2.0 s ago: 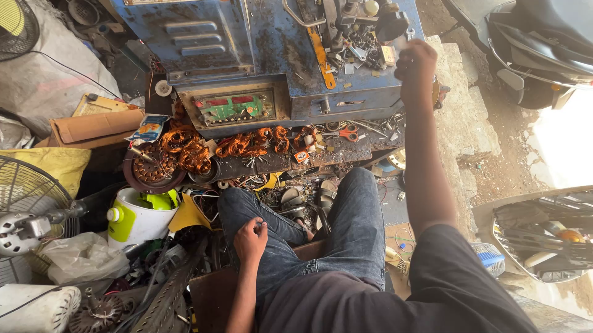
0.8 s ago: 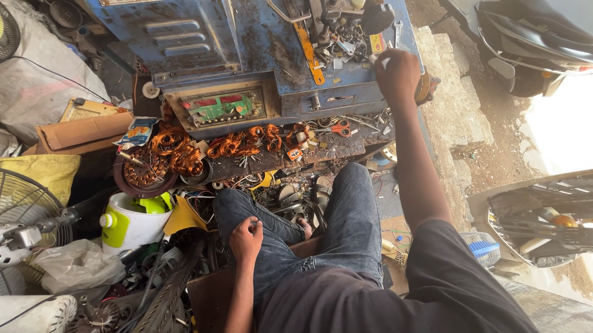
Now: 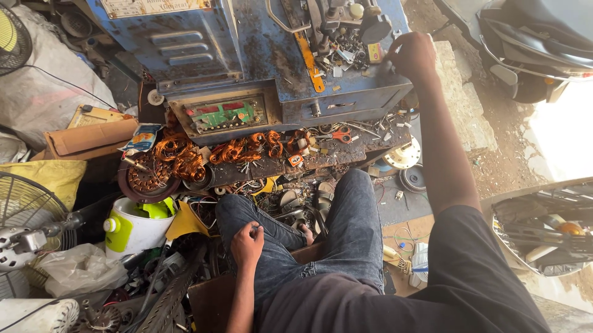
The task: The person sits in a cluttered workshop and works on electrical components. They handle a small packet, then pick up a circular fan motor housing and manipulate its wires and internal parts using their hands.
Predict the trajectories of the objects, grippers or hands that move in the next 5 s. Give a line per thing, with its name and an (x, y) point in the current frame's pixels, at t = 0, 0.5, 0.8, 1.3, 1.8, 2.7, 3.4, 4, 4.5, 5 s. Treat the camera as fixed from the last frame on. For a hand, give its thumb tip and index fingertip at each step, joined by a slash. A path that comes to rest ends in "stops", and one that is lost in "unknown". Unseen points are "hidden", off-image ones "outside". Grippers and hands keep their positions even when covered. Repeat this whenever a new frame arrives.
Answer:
right hand: (392, 55)/(391, 54) (398, 45)/(400, 36) (384, 54)/(385, 37) (413, 47)/(412, 43) (428, 67)/(428, 65) (331, 53)/(331, 49) (346, 40)/(347, 40) (335, 60)/(329, 51) (333, 61)/(332, 50) (335, 50)/(338, 48)

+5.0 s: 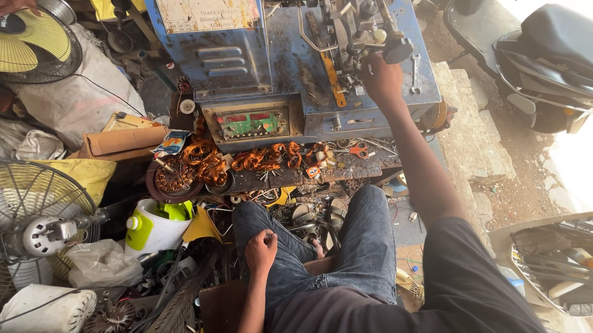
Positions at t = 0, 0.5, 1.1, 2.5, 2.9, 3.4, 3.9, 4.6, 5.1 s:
right hand: (364, 66)/(367, 64) (414, 100)/(410, 101) (450, 144)/(438, 137) (336, 74)/(361, 48) (373, 136)/(389, 129) (368, 132)/(374, 115) (339, 110)/(337, 108) (338, 109)/(338, 105) (348, 99)/(350, 94)

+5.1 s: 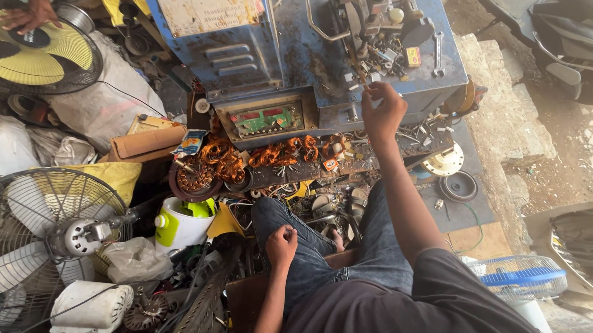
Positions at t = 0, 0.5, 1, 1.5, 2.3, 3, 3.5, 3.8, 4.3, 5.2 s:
orange hacksaw blade: (353, 57) (324, 78) (353, 66) (337, 67) (298, 69) (320, 87) (308, 101) (308, 100) (294, 100) (293, 94)
right hand: (364, 94)/(367, 89) (331, 107)/(331, 110) (369, 94)/(369, 98) (346, 98)/(348, 104) (313, 107)/(314, 107) (343, 128)/(345, 131) (337, 152)/(338, 154) (332, 148)/(330, 146) (309, 156)/(306, 153) (301, 146)/(301, 143)

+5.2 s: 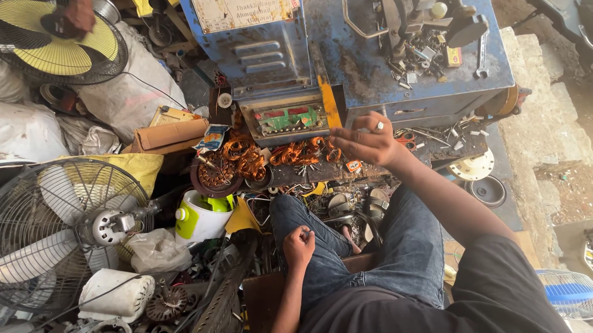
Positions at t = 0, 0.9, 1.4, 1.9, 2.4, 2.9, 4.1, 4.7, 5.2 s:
orange hacksaw blade: (326, 90) (321, 53) (315, 51) (320, 66) (317, 68) (315, 92) stops
left hand: (311, 232)/(308, 231) (310, 232)/(306, 232) (309, 232)/(306, 231) (311, 232)/(307, 231) (311, 231)/(307, 231) (317, 232)/(312, 230) (339, 224)/(333, 214) (298, 222)/(296, 228) (296, 218)/(294, 226)
right hand: (331, 144)/(331, 141) (335, 107)/(332, 105) (323, 100)/(325, 104) (341, 110)/(342, 103) (306, 145)/(310, 124) (360, 205)/(356, 199) (400, 241)/(374, 230) (380, 201)/(366, 204) (359, 205)/(353, 206)

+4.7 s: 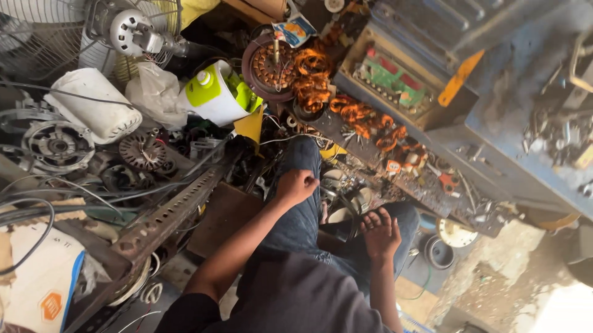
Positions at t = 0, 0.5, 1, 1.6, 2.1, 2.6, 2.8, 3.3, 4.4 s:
left hand: (318, 180)/(310, 182) (315, 172)/(307, 177) (322, 168)/(314, 174) (328, 173)/(318, 177) (329, 172)/(319, 174) (333, 173)/(323, 174) (335, 173)/(325, 175) (336, 174)/(329, 175) (314, 179)/(308, 180)
right hand: (397, 218)/(382, 210) (373, 204)/(367, 201) (383, 208)/(377, 203) (390, 215)/(386, 208) (389, 215)/(386, 209) (389, 216)/(387, 210) (392, 216)/(389, 210) (393, 217)/(389, 209) (369, 216)/(362, 210)

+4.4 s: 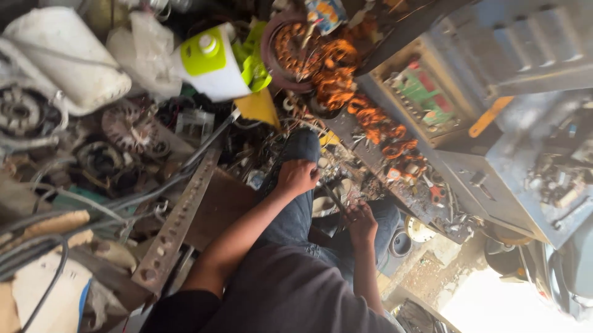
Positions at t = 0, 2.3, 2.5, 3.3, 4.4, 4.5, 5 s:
blue and white grease pouch: (326, 11) (326, 11) (326, 11) (266, 72) (357, 212) (358, 212) (363, 212)
left hand: (319, 170)/(312, 171) outside outside (258, 88)/(257, 91) (376, 213)/(372, 216) (380, 214)/(376, 216) (391, 237)/(385, 228)

